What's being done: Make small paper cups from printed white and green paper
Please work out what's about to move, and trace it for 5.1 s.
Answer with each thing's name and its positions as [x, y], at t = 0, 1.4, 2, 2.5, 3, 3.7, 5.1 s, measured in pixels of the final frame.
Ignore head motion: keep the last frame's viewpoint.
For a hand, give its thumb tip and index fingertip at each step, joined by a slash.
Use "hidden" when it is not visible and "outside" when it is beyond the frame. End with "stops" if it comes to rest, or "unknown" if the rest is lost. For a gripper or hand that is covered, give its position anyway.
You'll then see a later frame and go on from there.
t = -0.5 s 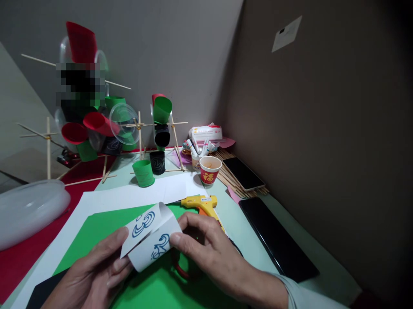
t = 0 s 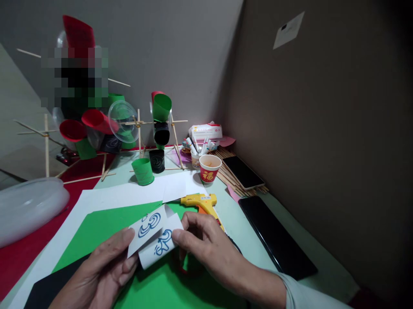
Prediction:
white paper with blue print: [155, 236] [166, 237] [162, 275] [151, 241] [159, 245] [161, 243] [158, 230]
left hand: [137, 239]/[134, 233] [132, 229]/[129, 234] [162, 267]/[160, 276] [145, 239]/[145, 229] unknown
right hand: [170, 233]/[184, 244] [173, 224]/[179, 232] [162, 266]/[157, 242] [174, 247]/[158, 224] [183, 233]/[157, 222] [178, 234]/[157, 225] [164, 237]/[174, 246]

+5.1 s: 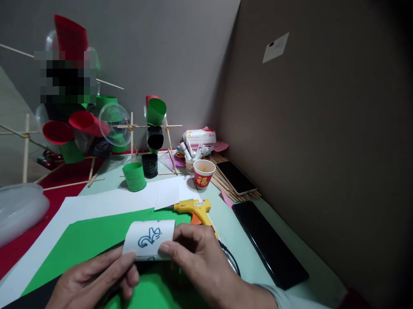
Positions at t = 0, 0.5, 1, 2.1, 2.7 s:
white paper with blue print: [149, 240] [153, 231] [155, 235] [144, 257] [139, 260]
right hand: [155, 248]/[166, 257] [167, 227]/[176, 241] [168, 223]/[178, 239] [154, 260]/[169, 269] [143, 286]/[165, 288]

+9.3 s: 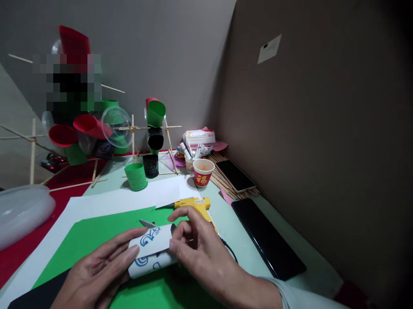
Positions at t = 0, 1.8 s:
white paper with blue print: [152, 251] [106, 226]
left hand: [136, 244]/[140, 229] [112, 220]/[105, 208]
right hand: [164, 247]/[168, 224] [195, 208]/[203, 211]

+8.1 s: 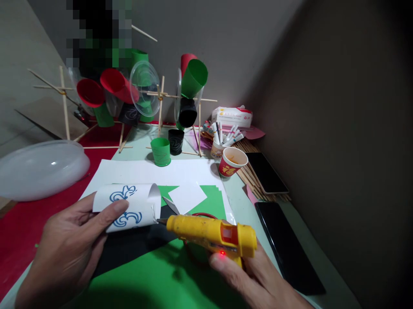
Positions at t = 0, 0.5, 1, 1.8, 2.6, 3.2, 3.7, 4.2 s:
white paper with blue print: hidden [132, 201] [132, 201] [145, 214] [150, 214] [156, 214] [159, 212] [162, 211]
yellow hot glue gun: [216, 235] [227, 194] [223, 192] [222, 197] stops
right hand: [213, 259]/[201, 231] [228, 200]/[209, 212] [219, 201]/[220, 223] [157, 228]/[158, 233] [165, 229]/[177, 248] [170, 230]/[182, 244] [173, 228]/[186, 242] [179, 223]/[191, 239]

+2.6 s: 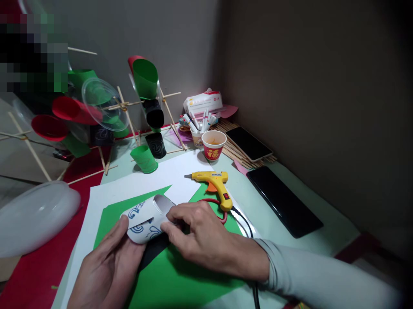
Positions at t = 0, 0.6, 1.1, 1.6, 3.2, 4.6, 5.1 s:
white paper with blue print: [147, 219] [152, 217] [153, 214] [155, 211] [151, 213] [144, 222] [132, 221]
left hand: [132, 215]/[141, 197] [145, 216]/[142, 203] [155, 222]/[145, 209] [156, 223]/[144, 213] [148, 222]/[140, 224] [149, 217]/[141, 201] [132, 219]/[131, 212]
right hand: [164, 226]/[179, 238] [170, 225]/[184, 233] [172, 223]/[186, 230] [175, 217]/[188, 226] [168, 212]/[178, 225] [150, 237]/[154, 218] [177, 201]/[176, 215]

